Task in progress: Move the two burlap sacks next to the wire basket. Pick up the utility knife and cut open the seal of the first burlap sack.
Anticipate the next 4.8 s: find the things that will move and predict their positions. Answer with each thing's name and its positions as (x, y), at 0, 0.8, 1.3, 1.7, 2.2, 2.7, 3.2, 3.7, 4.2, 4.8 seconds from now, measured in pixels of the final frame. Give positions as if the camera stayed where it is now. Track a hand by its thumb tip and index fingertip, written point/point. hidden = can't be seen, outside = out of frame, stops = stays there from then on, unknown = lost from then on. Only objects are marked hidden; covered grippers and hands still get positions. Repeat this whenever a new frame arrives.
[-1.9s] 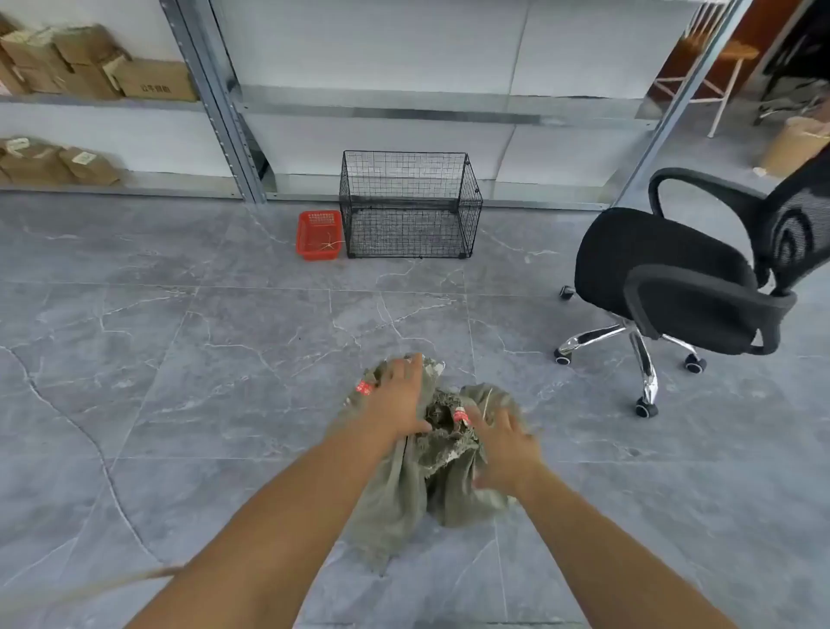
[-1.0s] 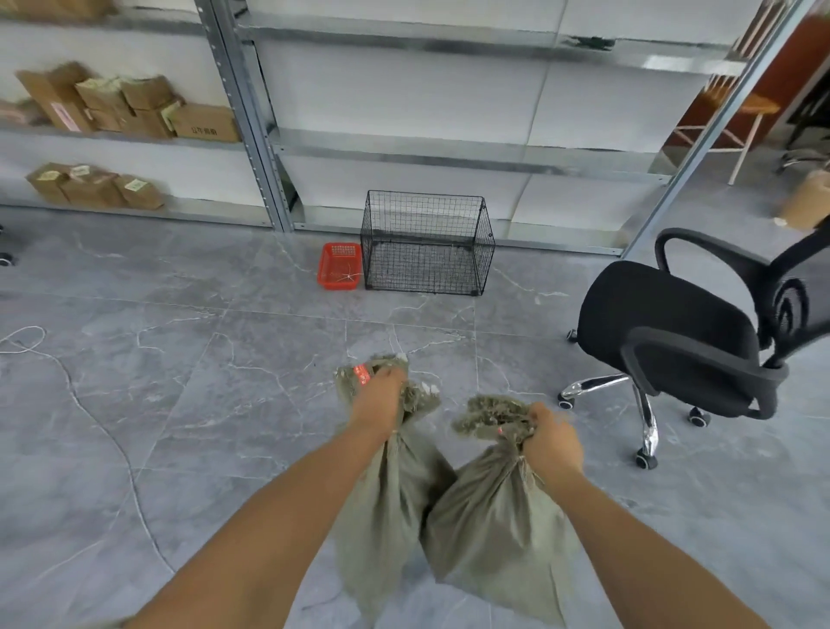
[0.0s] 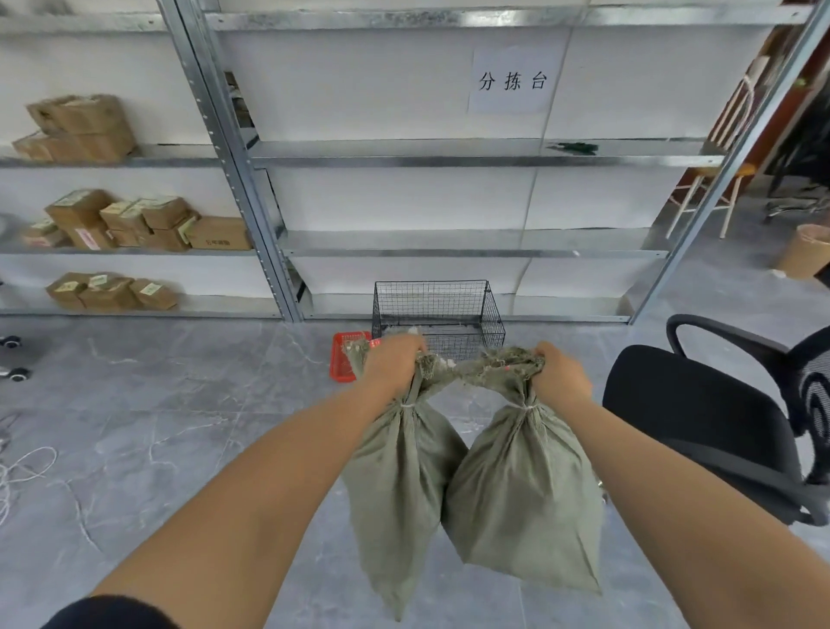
gray-green burlap sack: (399, 477) (414, 366) (410, 359) (413, 379) (424, 372) (434, 371) (430, 363) stops
gray-green burlap sack: (525, 490) (484, 371) (471, 383) (470, 413) (487, 425) (497, 415) (498, 386) stops
white zip tie: (407, 406) (409, 332) (420, 335) (428, 336) (436, 338) (441, 336) stops
left hand: (406, 351)/(421, 347) (406, 291)/(414, 285) (404, 293)/(414, 289) (413, 313)/(416, 312) (426, 307)/(425, 299) (452, 302)/(445, 305) (476, 207)/(467, 200) (514, 148)/(505, 140) (581, 147)/(567, 140) (593, 142)/(580, 137)
right hand: (548, 374)/(531, 355) (487, 283)/(474, 278) (471, 289)/(464, 286) (466, 321)/(463, 318) (476, 325)/(478, 325) (481, 307)/(490, 304) (497, 211)/(515, 193) (535, 158)/(554, 134) (598, 150)/(606, 128) (609, 148)/(614, 130)

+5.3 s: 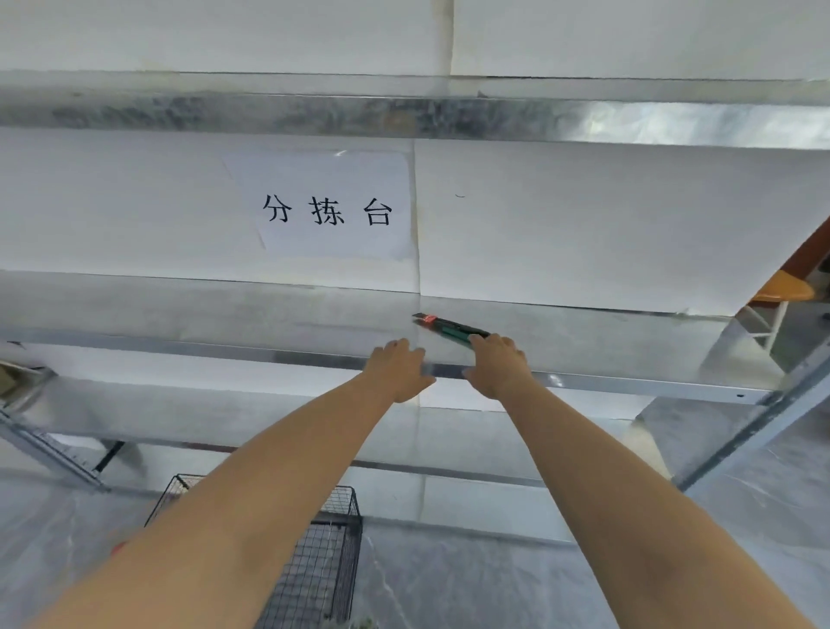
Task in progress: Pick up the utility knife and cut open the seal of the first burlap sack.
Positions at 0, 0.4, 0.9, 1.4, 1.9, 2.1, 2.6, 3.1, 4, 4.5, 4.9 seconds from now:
green utility knife: (454, 329) (441, 334) (454, 332) (414, 357) (314, 482) (255, 540) outside outside outside outside outside
left hand: (431, 374)/(418, 349) (444, 343)/(431, 323) (426, 342)/(415, 314) (353, 384)/(338, 350) (144, 561)/(149, 490) outside/(22, 563) outside outside outside outside outside
right hand: (467, 366)/(474, 341) (454, 339)/(453, 324) (461, 335)/(470, 327) (405, 373)/(414, 358) (221, 575)/(250, 540) outside outside outside outside outside outside

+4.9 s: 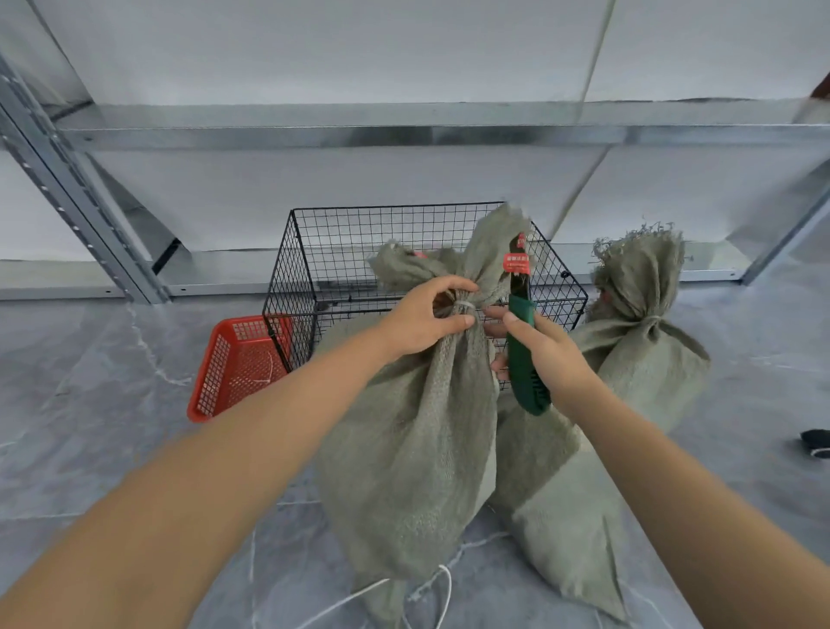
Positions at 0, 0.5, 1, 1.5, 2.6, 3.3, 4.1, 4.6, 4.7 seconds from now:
gray-green burlap sack: (412, 434) (409, 444) (411, 444) (410, 445) (409, 446) (409, 447) (408, 449) (408, 455) (410, 457)
green utility knife: (521, 324) (543, 373) (520, 387) (518, 393) (520, 398) (520, 397) (512, 400) (502, 406) (505, 413)
left hand: (475, 317)/(479, 289) (467, 344)/(470, 298) (462, 350)/(459, 298) (464, 355)/(462, 299) (466, 357)/(452, 305) (465, 358)/(453, 305) (462, 362)/(453, 304) (456, 359)/(449, 317) (457, 363)/(450, 330)
right hand: (501, 313)/(483, 308) (522, 371)/(530, 387) (498, 388)/(516, 404) (499, 392)/(514, 410) (501, 397)/(516, 418) (499, 398)/(514, 419) (493, 397)/(504, 416) (485, 399)/(495, 422) (487, 405)/(497, 433)

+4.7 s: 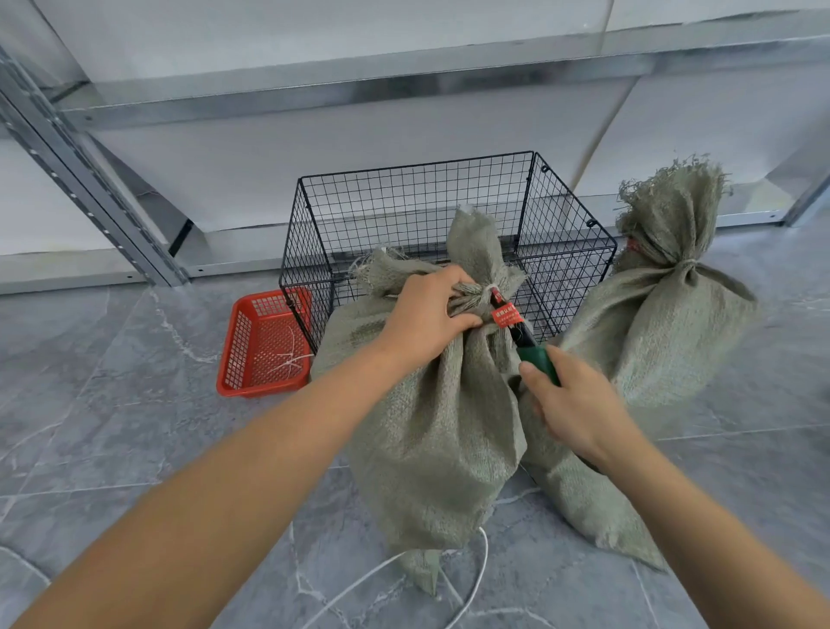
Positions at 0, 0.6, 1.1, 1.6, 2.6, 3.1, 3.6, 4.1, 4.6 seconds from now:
gray-green burlap sack: (437, 419) (433, 417) (437, 423) (435, 425) (435, 419) (437, 421) (415, 423) (421, 410) (428, 403)
green utility knife: (538, 363) (553, 361) (538, 364) (541, 358) (566, 332) (559, 341) (762, 218) (514, 260) (524, 268)
white zip tie: (490, 289) (490, 289) (490, 289) (490, 289) (490, 289) (490, 289) (437, 282) (444, 265) (421, 273)
left hand: (484, 317)/(473, 283) (485, 303)/(484, 293) (488, 302)/(481, 293) (486, 294)/(473, 294) (482, 294)/(481, 273) (474, 297)/(475, 285) (428, 301)/(424, 266) (450, 272)/(450, 259) (423, 269)/(422, 274)
right hand: (518, 356)/(531, 384) (533, 350)/(542, 380) (518, 350)/(519, 375) (515, 340)/(517, 363) (543, 333)/(565, 354) (535, 334)/(555, 361) (719, 190)/(728, 213) (454, 259)/(487, 261) (484, 265)/(498, 275)

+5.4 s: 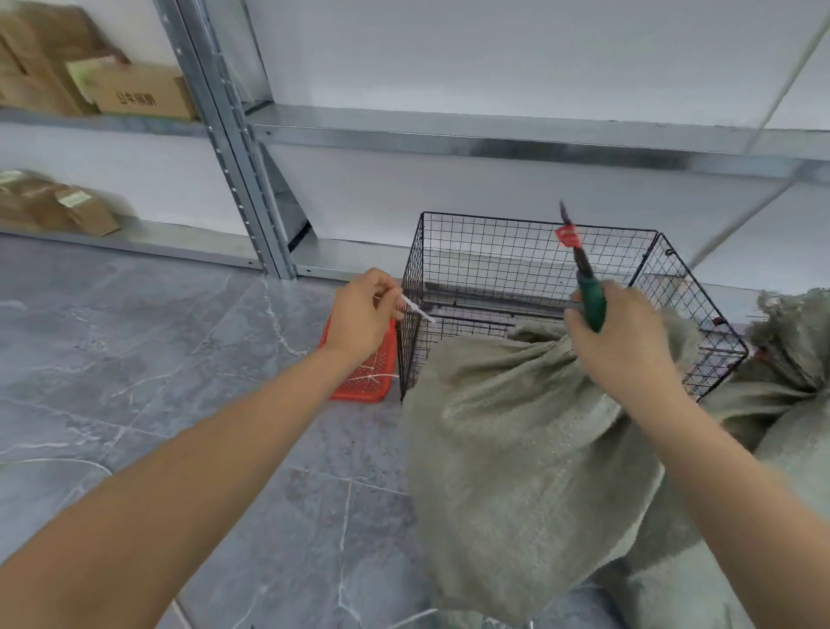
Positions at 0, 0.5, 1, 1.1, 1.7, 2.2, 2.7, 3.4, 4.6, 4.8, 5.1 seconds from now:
gray-green burlap sack: (532, 460) (532, 460) (532, 460) (532, 460) (523, 473) (519, 471) (522, 467) (535, 481) (527, 478) stops
green utility knife: (591, 298) (477, 323) (513, 317) (540, 317) (683, 325) (607, 302) (614, 339) (686, 327) (764, 352) (764, 354) outside
white zip tie: (415, 307) (359, 287) (367, 309) (368, 314) (377, 342) stops
left hand: (393, 286)/(398, 287) (351, 292)/(342, 275) (435, 298)/(436, 302) (478, 302)/(478, 304) (550, 375)/(553, 313) (526, 396)/(566, 377) (480, 272)/(487, 309) (616, 343)/(615, 275) (639, 391)/(633, 371) (681, 407)/(661, 387) (683, 403)/(687, 342)
right hand: (568, 300)/(574, 302) (457, 331)/(457, 334) (488, 319)/(487, 325) (511, 318)/(510, 327) (637, 333)/(640, 335) (565, 316)/(575, 309) (573, 376)/(588, 361) (601, 335)/(635, 351) (710, 371)/(731, 366) (708, 375)/(733, 370) (791, 372)/(789, 375)

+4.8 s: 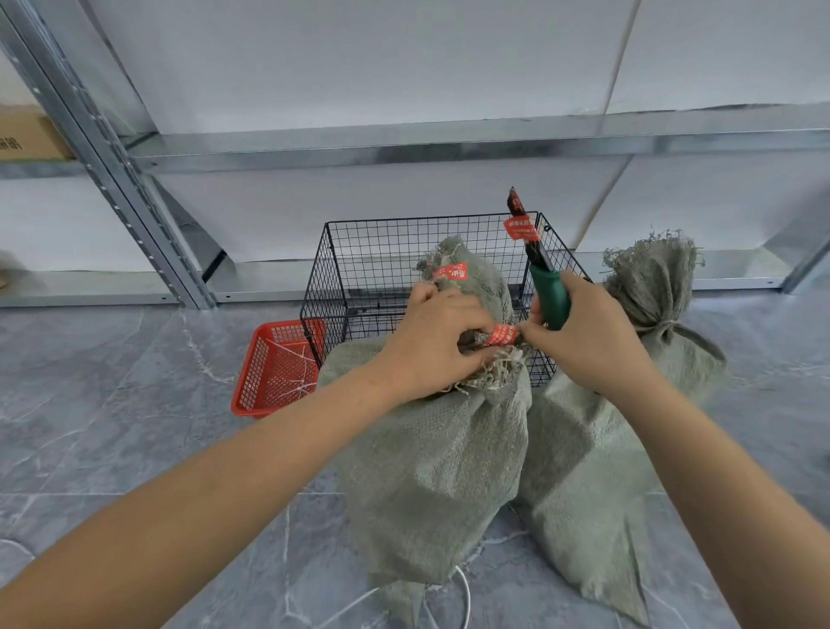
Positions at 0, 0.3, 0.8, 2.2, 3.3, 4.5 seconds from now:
green utility knife: (551, 294) (586, 309) (600, 363) (567, 361) (552, 385) (578, 404)
left hand: (504, 349)/(492, 337) (506, 346)/(501, 296) (489, 349)/(509, 277) (473, 344)/(478, 323) (484, 295)/(489, 302) (474, 308)/(488, 311)
right hand: (521, 319)/(531, 311) (552, 302)/(560, 306) (574, 367)/(592, 371) (550, 363)/(556, 368) (538, 365)/(532, 377) (571, 393)/(555, 403)

